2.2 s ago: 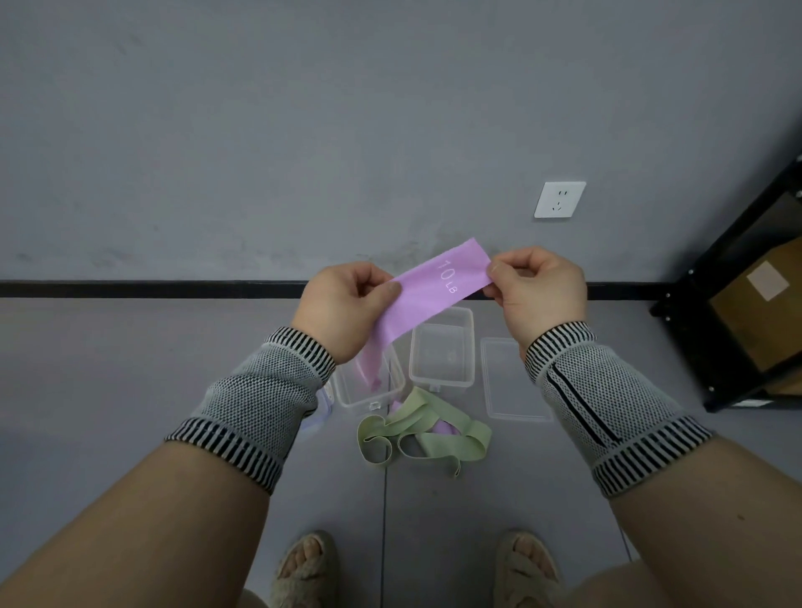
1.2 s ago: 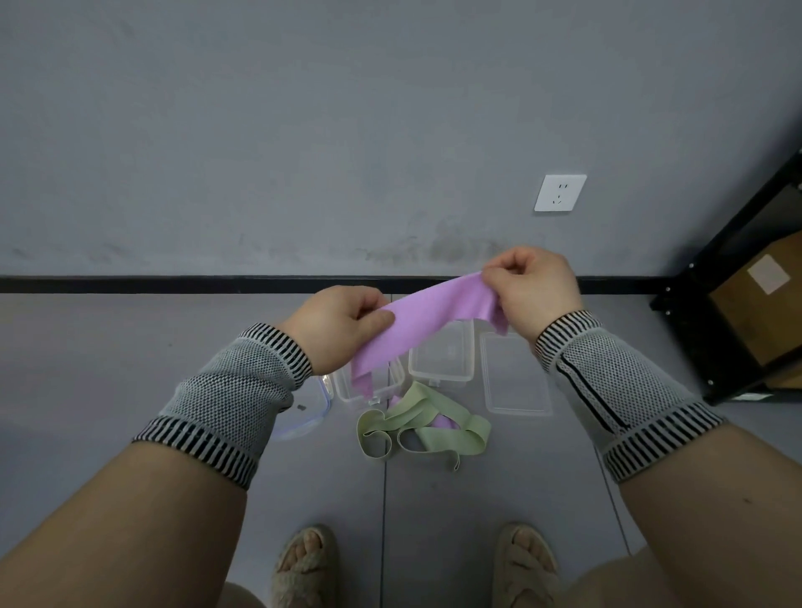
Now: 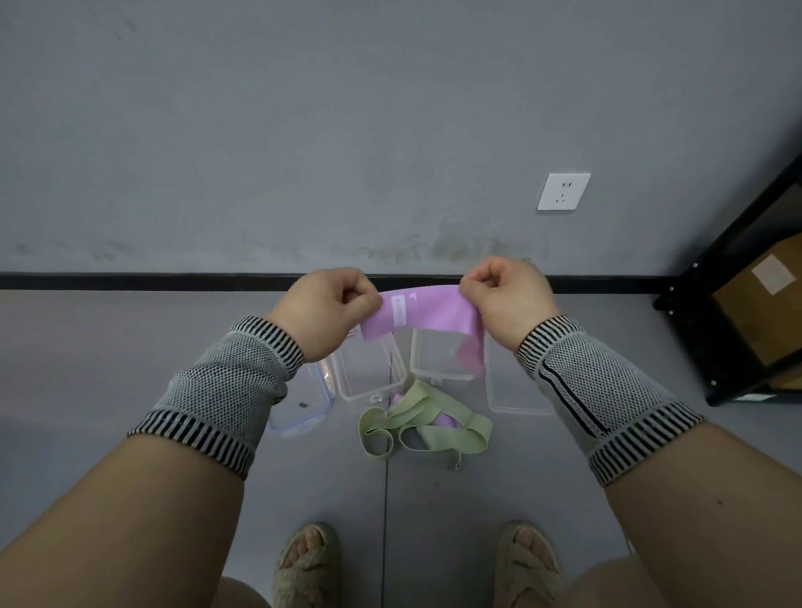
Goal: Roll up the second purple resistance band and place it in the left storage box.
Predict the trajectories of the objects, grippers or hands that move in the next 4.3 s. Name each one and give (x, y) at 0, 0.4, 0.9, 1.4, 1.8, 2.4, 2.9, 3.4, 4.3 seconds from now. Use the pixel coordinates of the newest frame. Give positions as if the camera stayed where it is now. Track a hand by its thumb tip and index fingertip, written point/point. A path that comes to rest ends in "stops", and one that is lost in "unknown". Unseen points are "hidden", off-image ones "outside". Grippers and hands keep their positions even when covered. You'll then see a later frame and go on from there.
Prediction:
purple resistance band: (439, 310) (409, 331) (401, 349) (406, 320) (409, 331) (412, 335) (413, 318) (410, 347) (402, 353)
left hand: (377, 294)/(374, 307) (382, 267)/(382, 277) (374, 268)/(386, 271) (401, 277)/(412, 266) (399, 273)/(402, 273) (403, 268)/(409, 274) (423, 273)/(420, 277) (411, 275)/(416, 284) (406, 271)/(407, 288)
right hand: (462, 282)/(462, 288) (439, 291)/(440, 289) (383, 306)/(397, 295) (426, 276)/(430, 281) (419, 276)/(419, 278) (422, 273)/(425, 278) (427, 268)/(430, 275) (413, 276)/(415, 271) (419, 277)/(407, 272)

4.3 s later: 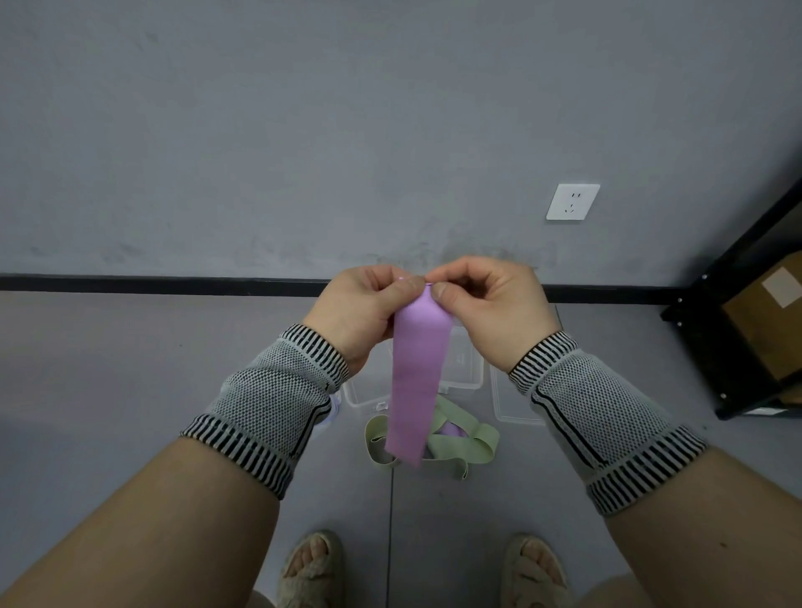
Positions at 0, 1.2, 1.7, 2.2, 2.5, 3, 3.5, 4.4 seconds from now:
purple resistance band: (417, 364) (432, 340) (436, 354) (437, 341) (428, 341) (431, 333) (429, 340) (445, 321)
left hand: (422, 282)/(423, 299) (435, 296)/(439, 290) (433, 290)/(436, 287) (430, 291)/(429, 278) (431, 280)/(428, 282) (424, 287)/(424, 277) (420, 287)/(418, 277) (418, 286)/(416, 266)
right hand: (434, 287)/(423, 283) (432, 293)/(440, 284) (436, 289)/(440, 285) (432, 287)/(439, 281) (438, 283)/(447, 273) (441, 281)/(443, 279) (435, 282)/(441, 269) (452, 270)/(457, 263)

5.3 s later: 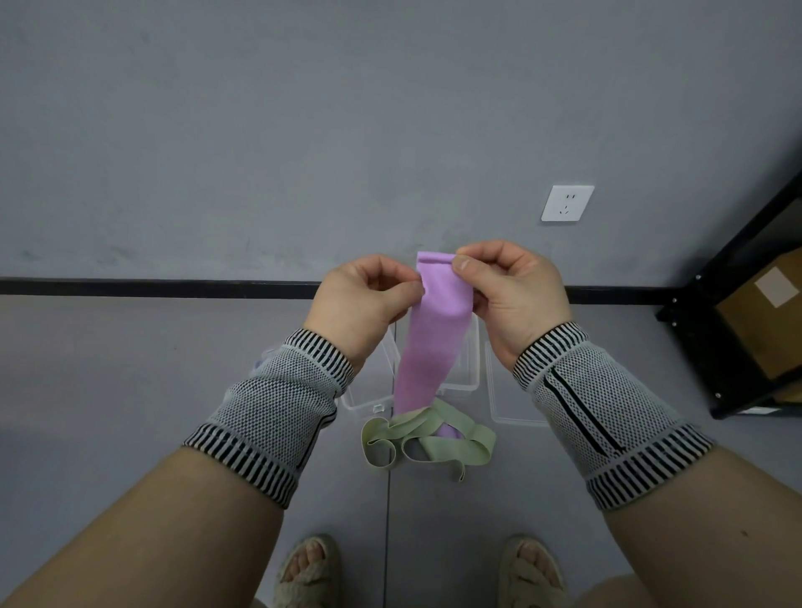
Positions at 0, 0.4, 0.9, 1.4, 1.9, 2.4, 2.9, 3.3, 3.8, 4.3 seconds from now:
purple resistance band: (435, 323) (437, 316) (426, 317) (422, 320) (422, 325) (429, 327) (428, 317) (430, 325) (412, 324) (422, 319)
left hand: (421, 291)/(418, 286) (423, 274)/(418, 283) (419, 283)/(414, 280) (411, 279)/(412, 256) (415, 270)/(415, 264) (418, 271)/(421, 264) (414, 275)/(415, 261) (412, 269)/(423, 270) (407, 270)/(414, 273) (424, 291)/(433, 268)
right hand: (452, 265)/(458, 259) (451, 265)/(455, 259) (453, 255)/(457, 256) (439, 269)/(447, 260) (435, 275)/(439, 256) (437, 271)/(450, 257) (440, 272)/(451, 261) (449, 271)/(452, 261) (430, 285)/(440, 275) (442, 280)/(456, 276)

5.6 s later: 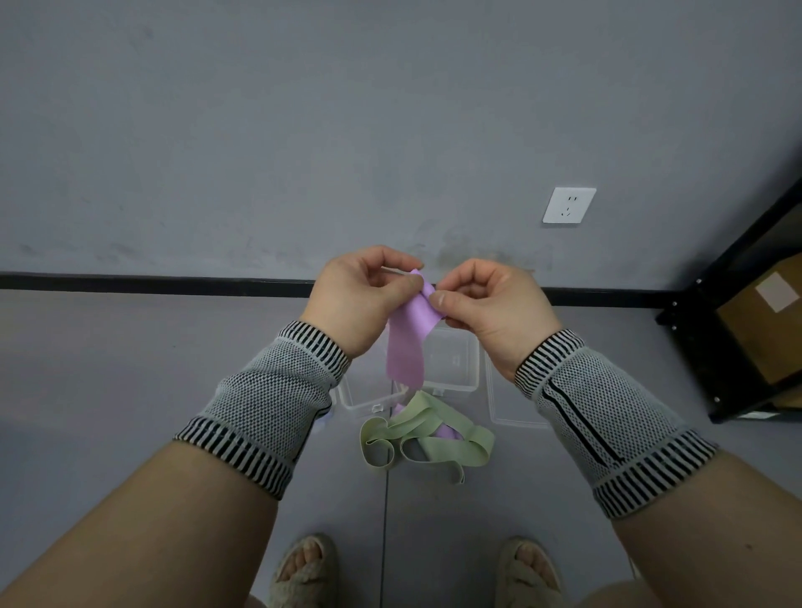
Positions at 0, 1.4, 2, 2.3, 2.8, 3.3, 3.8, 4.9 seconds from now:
purple resistance band: (411, 322) (411, 334) (404, 337) (403, 349) (405, 335) (399, 332) (422, 332) (425, 311)
left hand: (419, 281)/(424, 272) (430, 299)/(423, 294) (417, 308)/(407, 290) (408, 332)/(405, 307) (401, 316)/(407, 294) (414, 288)/(408, 290) (413, 279)/(412, 275) (408, 268)/(412, 268)
right hand: (428, 299)/(439, 294) (422, 323)/(436, 312) (410, 359)/(403, 300) (415, 375)/(409, 320) (421, 354)/(416, 304) (438, 323)/(427, 279) (446, 282)/(447, 276) (466, 278)/(466, 274)

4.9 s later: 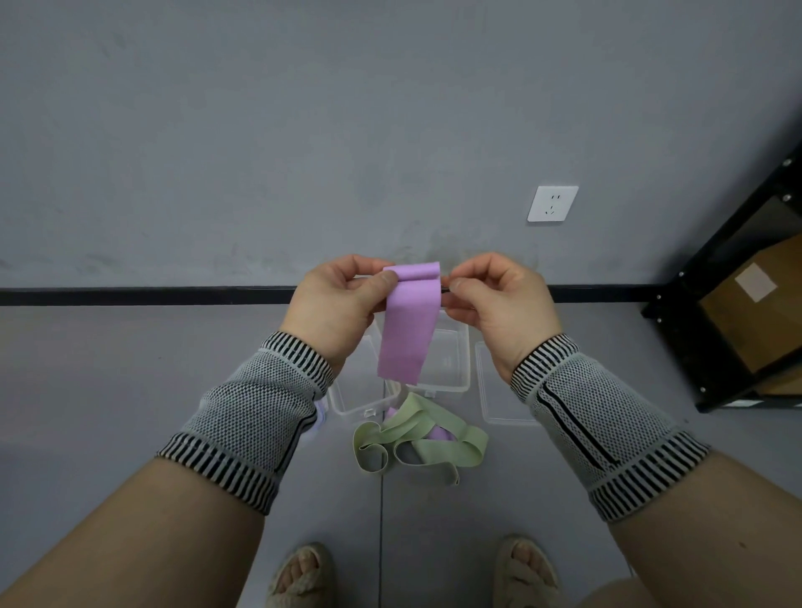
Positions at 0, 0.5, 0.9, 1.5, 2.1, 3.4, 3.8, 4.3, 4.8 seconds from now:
purple resistance band: (410, 316) (425, 318) (410, 319) (411, 325) (410, 329) (402, 320) (401, 312) (396, 325) (386, 324)
left hand: (392, 274)/(395, 273) (395, 273)/(414, 275) (403, 290)/(411, 290) (408, 298)/(407, 294) (406, 282)/(405, 289) (390, 309)/(401, 294) (389, 295)/(399, 289) (392, 305)/(405, 275) (401, 286)/(395, 281)
right hand: (450, 282)/(450, 278) (430, 284)/(429, 276) (441, 271)/(432, 283) (434, 282)/(434, 288) (421, 296)/(426, 282) (429, 303)/(413, 291) (433, 295)/(421, 281) (420, 302)/(434, 290) (399, 325)/(411, 303)

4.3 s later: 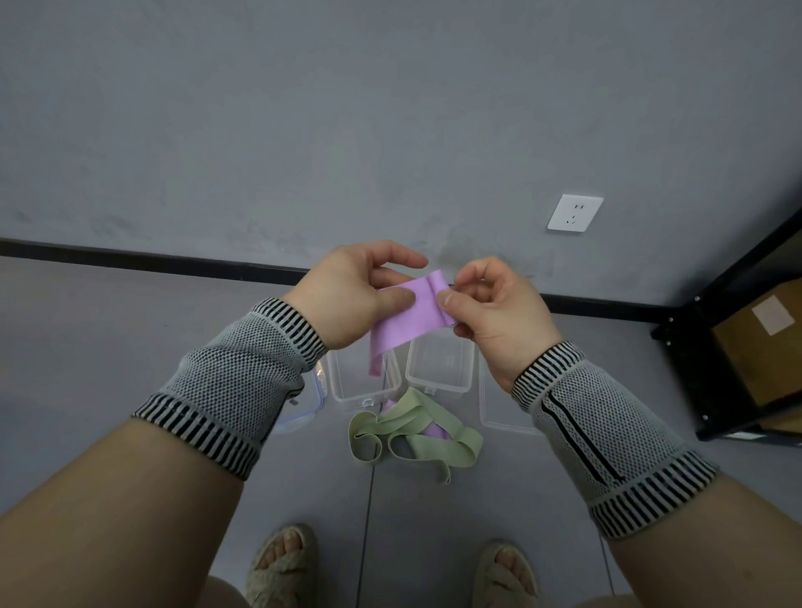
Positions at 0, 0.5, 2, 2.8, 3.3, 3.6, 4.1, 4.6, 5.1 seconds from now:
purple resistance band: (411, 315) (402, 313) (401, 324) (428, 303) (435, 299) (431, 312) (436, 312) (432, 314) (435, 284)
left hand: (409, 295)/(426, 266) (420, 276)/(415, 271) (417, 299)/(414, 280) (414, 279)/(410, 268) (411, 261)/(429, 261) (410, 266)/(424, 266) (422, 276)/(428, 272) (416, 282)/(422, 264) (409, 274)/(418, 266)
right hand: (438, 294)/(454, 284) (415, 315)/(430, 294) (424, 314)/(414, 283) (449, 270)/(448, 271) (450, 274)/(449, 267) (447, 275)/(443, 270) (448, 281)/(448, 267) (440, 287)/(445, 278) (460, 264)/(458, 264)

